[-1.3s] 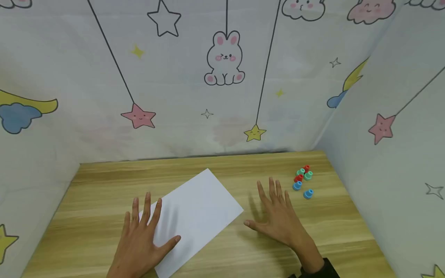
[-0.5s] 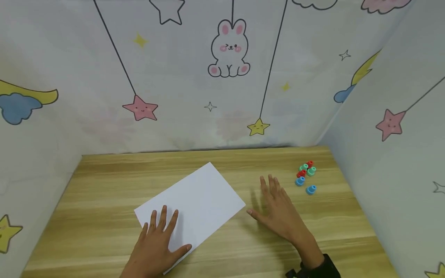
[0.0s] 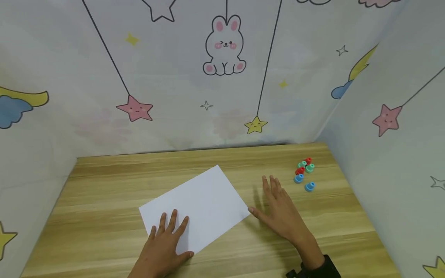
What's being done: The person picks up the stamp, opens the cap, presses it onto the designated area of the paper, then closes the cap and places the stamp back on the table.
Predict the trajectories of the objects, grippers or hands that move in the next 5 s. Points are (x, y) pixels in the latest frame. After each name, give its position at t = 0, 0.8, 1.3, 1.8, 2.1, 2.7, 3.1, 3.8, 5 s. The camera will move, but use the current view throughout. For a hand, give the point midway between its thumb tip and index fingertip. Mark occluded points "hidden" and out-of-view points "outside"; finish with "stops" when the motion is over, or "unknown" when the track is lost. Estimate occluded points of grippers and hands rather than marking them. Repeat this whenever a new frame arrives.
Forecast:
white sheet of paper: (195, 214) (218, 235) stops
small blue stamp: (299, 178) (299, 178) (299, 178) (299, 178) (300, 176) (300, 177) (293, 171) (242, 184) (207, 210)
blue stamp cap: hidden hidden hidden hidden hidden hidden hidden (238, 186) (202, 209)
left hand: (188, 234) (205, 252) (204, 245) (197, 228) (195, 231) (191, 234) (189, 229) (191, 211) (201, 206)

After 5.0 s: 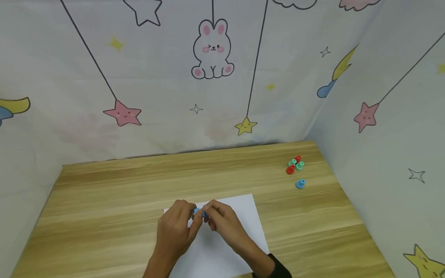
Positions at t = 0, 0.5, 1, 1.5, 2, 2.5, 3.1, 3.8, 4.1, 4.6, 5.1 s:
small blue stamp: (200, 212) (192, 212) (197, 207) (203, 202) (183, 201) (171, 205) (167, 209) (166, 211) (171, 198) (184, 188) (186, 193)
blue stamp cap: (195, 212) hidden hidden hidden (142, 226) (129, 234) (123, 234) (125, 232) (125, 228) (141, 218) (162, 200)
left hand: (195, 209) (189, 208) (184, 208) (167, 208) (134, 222) (119, 229) (112, 232) (114, 230) (116, 228) (134, 214) (160, 201)
right hand: (200, 209) (196, 208) (198, 206) (205, 199) (181, 200) (166, 206) (164, 211) (165, 211) (166, 200) (182, 188) (186, 193)

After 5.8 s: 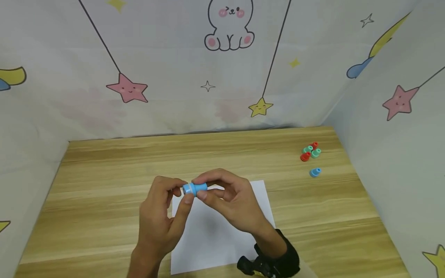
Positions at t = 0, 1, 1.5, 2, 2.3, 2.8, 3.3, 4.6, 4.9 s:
small blue stamp: (195, 188) (203, 183) (202, 182) (191, 182) (134, 164) (95, 165) (96, 166) (102, 168) (102, 168)
blue stamp cap: (186, 189) (196, 186) (196, 184) (196, 182) (139, 166) (99, 166) (100, 167) (104, 170) (104, 170)
left hand: (184, 189) (194, 185) (192, 181) (180, 179) (127, 164) (91, 162) (92, 163) (159, 169) (176, 183)
right hand: (196, 189) (201, 181) (197, 180) (194, 178) (198, 176) (201, 172) (205, 170) (211, 172) (212, 172)

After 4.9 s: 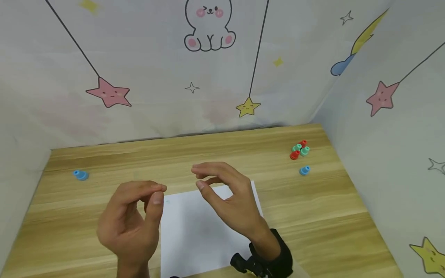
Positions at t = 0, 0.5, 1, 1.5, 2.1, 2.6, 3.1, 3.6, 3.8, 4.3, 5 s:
small red stamp: (295, 155) (295, 155) (295, 155) (295, 155) (295, 155) (294, 156) (294, 156) (286, 150) (269, 147) (223, 161) (178, 188)
red stamp cap: hidden hidden hidden hidden hidden hidden hidden (283, 151) (266, 148) (222, 161) (178, 192)
left hand: (153, 190) (151, 197) (152, 199) (153, 196) (149, 196) (147, 199) (146, 197) (144, 195) (142, 197) (152, 196) (171, 189)
right hand: (193, 176) (196, 176) (220, 162) (274, 140) (292, 148) (291, 150) (290, 151) (283, 146) (269, 144) (232, 158) (194, 184)

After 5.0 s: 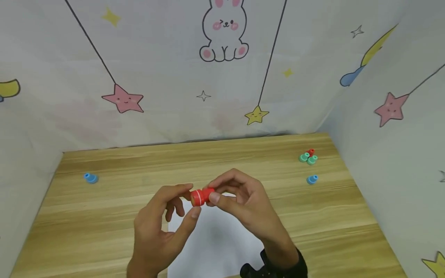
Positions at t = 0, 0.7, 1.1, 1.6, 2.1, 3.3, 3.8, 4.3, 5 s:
small red stamp: (202, 196) (218, 214) (214, 215) (218, 209) (223, 203) (185, 198) (180, 203) (179, 204) (179, 198)
red stamp cap: (195, 198) (213, 214) (208, 217) (195, 210) (182, 204) (136, 236) (132, 236) (132, 234) (138, 225)
left hand: (189, 195) (210, 208) (207, 210) (200, 208) (172, 207) (126, 233) (125, 238) (127, 235) (135, 228)
right hand: (209, 191) (209, 201) (206, 204) (210, 203) (220, 194) (180, 199) (177, 204) (177, 205) (174, 201)

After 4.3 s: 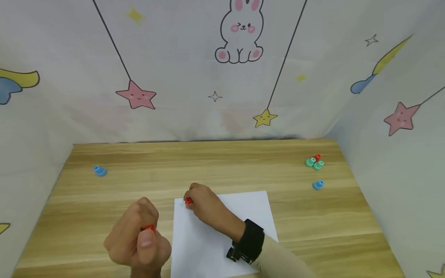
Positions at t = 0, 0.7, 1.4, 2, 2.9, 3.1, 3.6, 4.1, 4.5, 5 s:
small red stamp: (188, 202) (188, 197) (210, 183) (205, 188) (205, 192) (203, 196) (201, 196) (206, 193) (204, 190) (197, 190)
red stamp cap: (150, 229) (156, 220) (187, 196) (196, 189) (197, 192) (195, 197) (191, 198) (202, 193) (211, 190) (205, 190)
left hand: (145, 229) (153, 223) (186, 193) (194, 187) (195, 193) (196, 197) (192, 196) (197, 195) (192, 189) (183, 187)
right hand: (184, 203) (181, 199) (208, 184) (206, 188) (204, 191) (202, 194) (201, 193) (205, 186) (200, 186) (195, 186)

